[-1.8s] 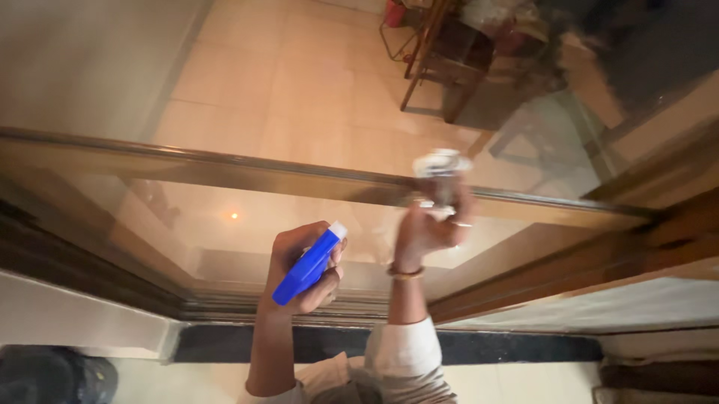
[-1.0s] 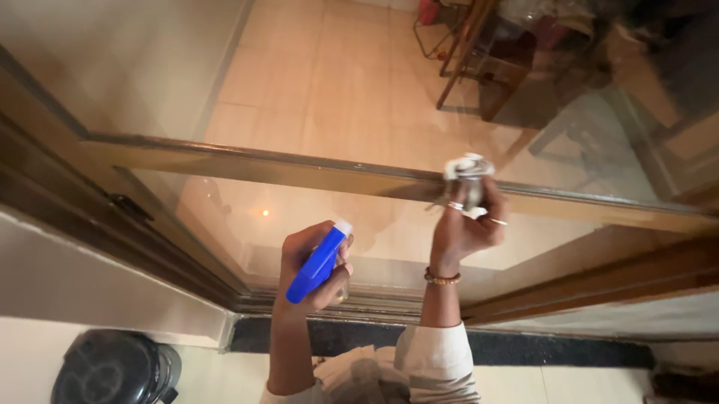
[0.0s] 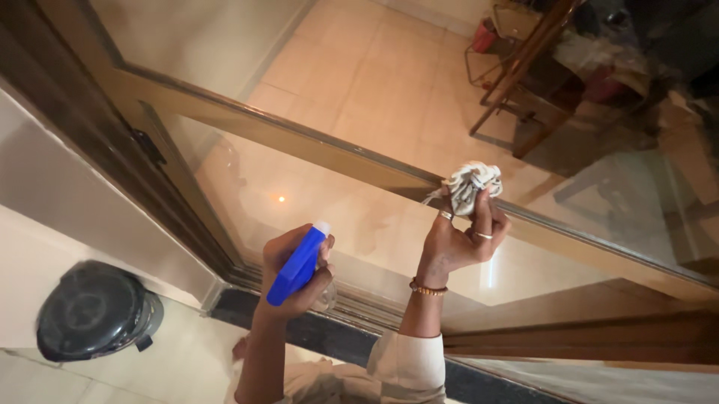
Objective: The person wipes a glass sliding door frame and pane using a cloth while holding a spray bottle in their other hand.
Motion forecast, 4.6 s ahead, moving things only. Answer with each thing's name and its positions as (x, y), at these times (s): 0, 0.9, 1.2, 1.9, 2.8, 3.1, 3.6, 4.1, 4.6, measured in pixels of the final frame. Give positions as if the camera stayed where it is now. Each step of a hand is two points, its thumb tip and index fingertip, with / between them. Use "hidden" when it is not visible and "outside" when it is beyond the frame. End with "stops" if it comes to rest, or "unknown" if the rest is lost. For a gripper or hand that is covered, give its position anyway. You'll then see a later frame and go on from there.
clear spray bottle with blue head: (301, 268) (222, 208) (227, 196) (226, 189) (231, 192) (245, 194) (273, 200) (276, 206) (250, 189)
crumpled white patterned cloth: (473, 184) (386, 160) (382, 163) (369, 158) (368, 173) (403, 179) (463, 195) (398, 161) (341, 152)
left hand: (329, 266)/(326, 255) (252, 212)/(247, 199) (254, 204)/(253, 189) (250, 200)/(248, 186) (256, 205)/(257, 190) (268, 206)/(269, 191) (297, 210)/(302, 194) (297, 215)/(301, 200) (273, 199)/(276, 179)
right hand: (447, 188)/(486, 184) (376, 161)/(379, 153) (354, 166)/(376, 155) (363, 170)/(372, 147) (368, 176)/(369, 166) (402, 181)/(413, 177) (456, 200)/(476, 191) (390, 175)/(400, 157) (348, 174)/(348, 153)

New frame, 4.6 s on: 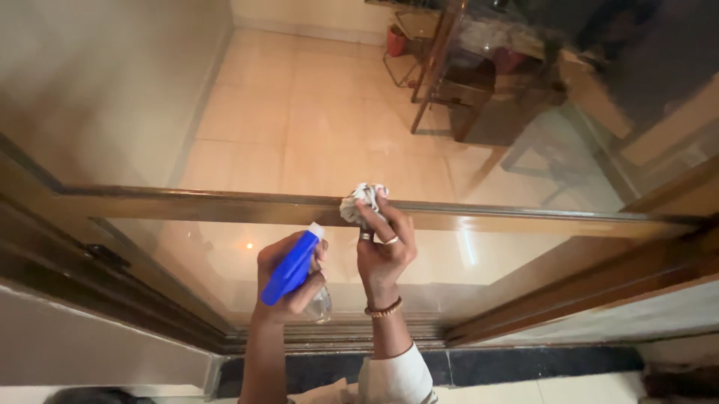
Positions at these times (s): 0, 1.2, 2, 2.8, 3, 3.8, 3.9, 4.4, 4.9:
clear spray bottle with blue head: (295, 273) (241, 271) (228, 269) (224, 271) (238, 267) (265, 274) (265, 275) (263, 276) (290, 284)
crumpled white patterned cloth: (363, 203) (330, 209) (350, 186) (224, 197) (251, 205) (356, 219) (370, 220) (407, 208) (425, 214)
left hand: (319, 274)/(318, 254) (269, 273)/(260, 267) (255, 267)/(249, 263) (252, 267)/(244, 253) (268, 268)/(262, 247) (292, 275)/(290, 262) (292, 276)/(289, 265) (289, 275)/(288, 261) (315, 281)/(313, 273)
right hand: (374, 221)/(374, 204) (333, 229)/(332, 207) (341, 195)/(354, 186) (245, 216)/(219, 194) (277, 220)/(251, 203) (339, 222)/(350, 218) (358, 223)/(364, 222) (398, 214)/(413, 203) (418, 216)/(434, 206)

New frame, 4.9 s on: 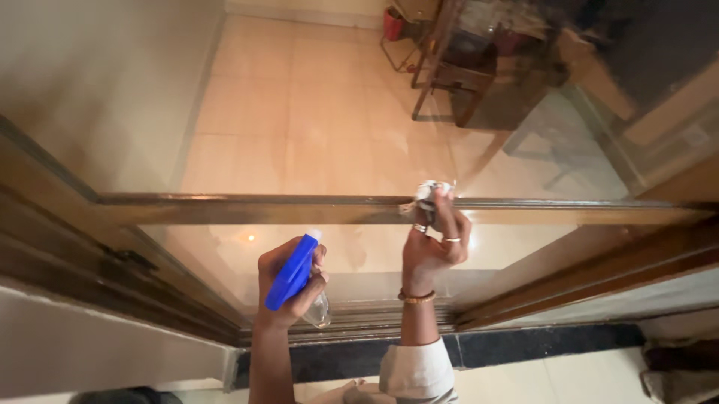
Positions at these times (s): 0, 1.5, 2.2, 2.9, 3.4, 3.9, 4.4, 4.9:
clear spray bottle with blue head: (295, 277) (283, 285) (201, 275) (217, 261) (266, 272) (315, 264) (363, 255) (378, 254)
crumpled white patterned cloth: (430, 200) (453, 187) (239, 180) (311, 172) (345, 193) (450, 191) (465, 177) (452, 184)
left hand: (321, 274)/(319, 265) (310, 278)/(306, 266) (236, 269)/(226, 256) (249, 259)/(245, 246) (290, 280)/(294, 268) (338, 274)/(342, 258) (388, 258)/(382, 243) (404, 258)/(400, 243)
right hand: (423, 203)/(440, 191) (442, 184)/(471, 177) (257, 194)/(251, 184) (309, 182)/(318, 166) (356, 205)/(355, 191) (445, 193)/(465, 182) (461, 180)/(484, 172) (452, 191)/(466, 182)

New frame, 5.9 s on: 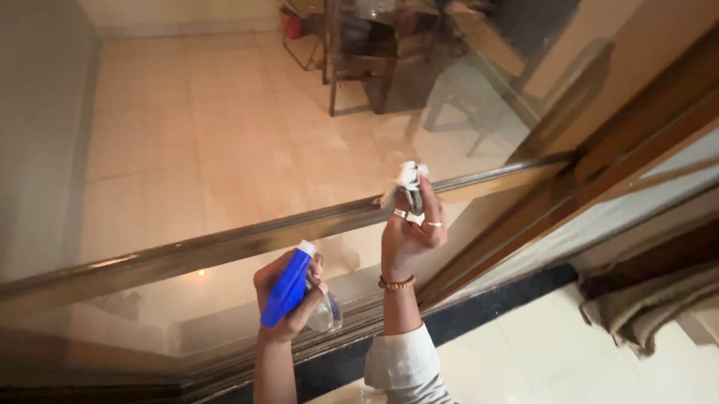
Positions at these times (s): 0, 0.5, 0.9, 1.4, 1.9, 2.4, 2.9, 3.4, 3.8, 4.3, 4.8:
clear spray bottle with blue head: (294, 290) (354, 272) (354, 284) (307, 289) (322, 281) (353, 279) (389, 277) (383, 278) (384, 284) (404, 299) (450, 297)
crumpled white patterned cloth: (408, 185) (398, 184) (389, 183) (327, 195) (391, 188) (463, 180) (481, 174) (443, 185) (459, 192) (520, 182) (544, 179)
left hand: (323, 285)/(314, 276) (375, 265)/(370, 248) (375, 271)/(368, 260) (333, 274)/(323, 266) (348, 274)/(341, 262) (379, 270)/(374, 263) (413, 268)/(408, 258) (407, 270)/(400, 257) (411, 281)/(404, 269) (430, 297)/(423, 292) (475, 287)/(471, 278)
right hand: (403, 190)/(420, 177) (398, 186)/(409, 178) (387, 187)/(398, 181) (337, 207)/(336, 193) (393, 195)/(402, 181) (462, 187)/(479, 170) (479, 178)/(494, 164) (449, 195)/(452, 179) (461, 207)/(468, 191) (511, 192)/(533, 179) (537, 189)/(570, 177)

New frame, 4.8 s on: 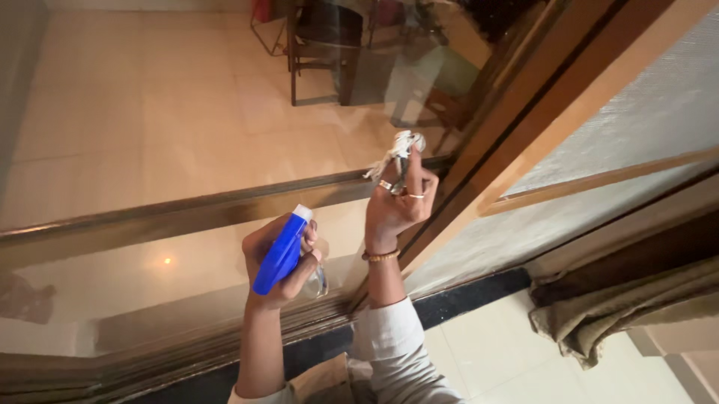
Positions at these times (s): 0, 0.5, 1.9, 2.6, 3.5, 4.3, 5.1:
clear spray bottle with blue head: (288, 257) (319, 264) (289, 279) (290, 276) (332, 270) (243, 261) (264, 263)
crumpled white patterned cloth: (399, 150) (431, 135) (458, 152) (427, 153) (424, 144) (360, 145) (381, 146)
left hand: (318, 249)/(310, 239) (348, 260)/(343, 246) (316, 276)/(312, 263) (317, 270)/(311, 263) (355, 262)/(350, 250) (271, 256)/(264, 242) (293, 256)/(281, 254)
right hand: (398, 161)/(417, 147) (427, 146)/(436, 136) (447, 165)/(482, 148) (416, 166)/(432, 151) (415, 164)/(427, 136) (347, 157)/(378, 135) (370, 150)/(387, 132)

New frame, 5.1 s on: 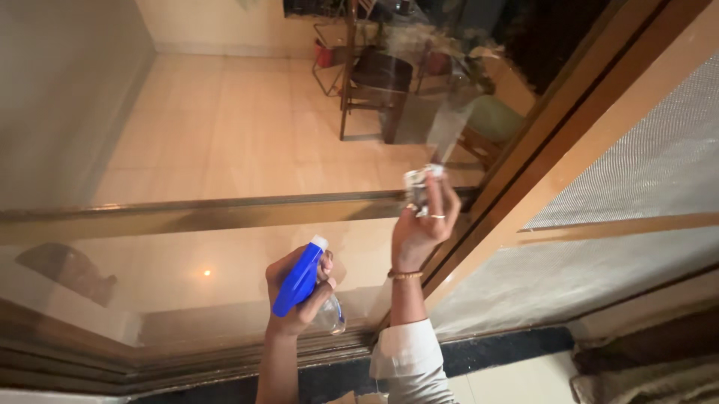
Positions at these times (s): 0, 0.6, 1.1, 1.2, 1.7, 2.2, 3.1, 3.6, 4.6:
clear spray bottle with blue head: (306, 284) (310, 287) (261, 287) (259, 288) (225, 279) (181, 290) (256, 260) (274, 263) (183, 273)
crumpled white patterned cloth: (422, 184) (437, 176) (427, 188) (408, 192) (384, 195) (340, 202) (378, 189) (358, 186) (314, 184)
left hand: (332, 280)/(322, 276) (335, 278)/(331, 259) (288, 280)/(281, 269) (286, 280)/(280, 269) (253, 278)/(248, 263) (208, 293)/(204, 277) (288, 261)/(278, 247) (303, 261)/(296, 245) (213, 267)/(205, 254)
right hand: (412, 187)/(429, 172) (414, 188)/(443, 165) (411, 190)/(440, 181) (395, 195)/(423, 183) (375, 198)/(415, 190) (334, 215)/(349, 192) (379, 201)/(377, 188) (363, 198)/(359, 181) (304, 185)/(314, 174)

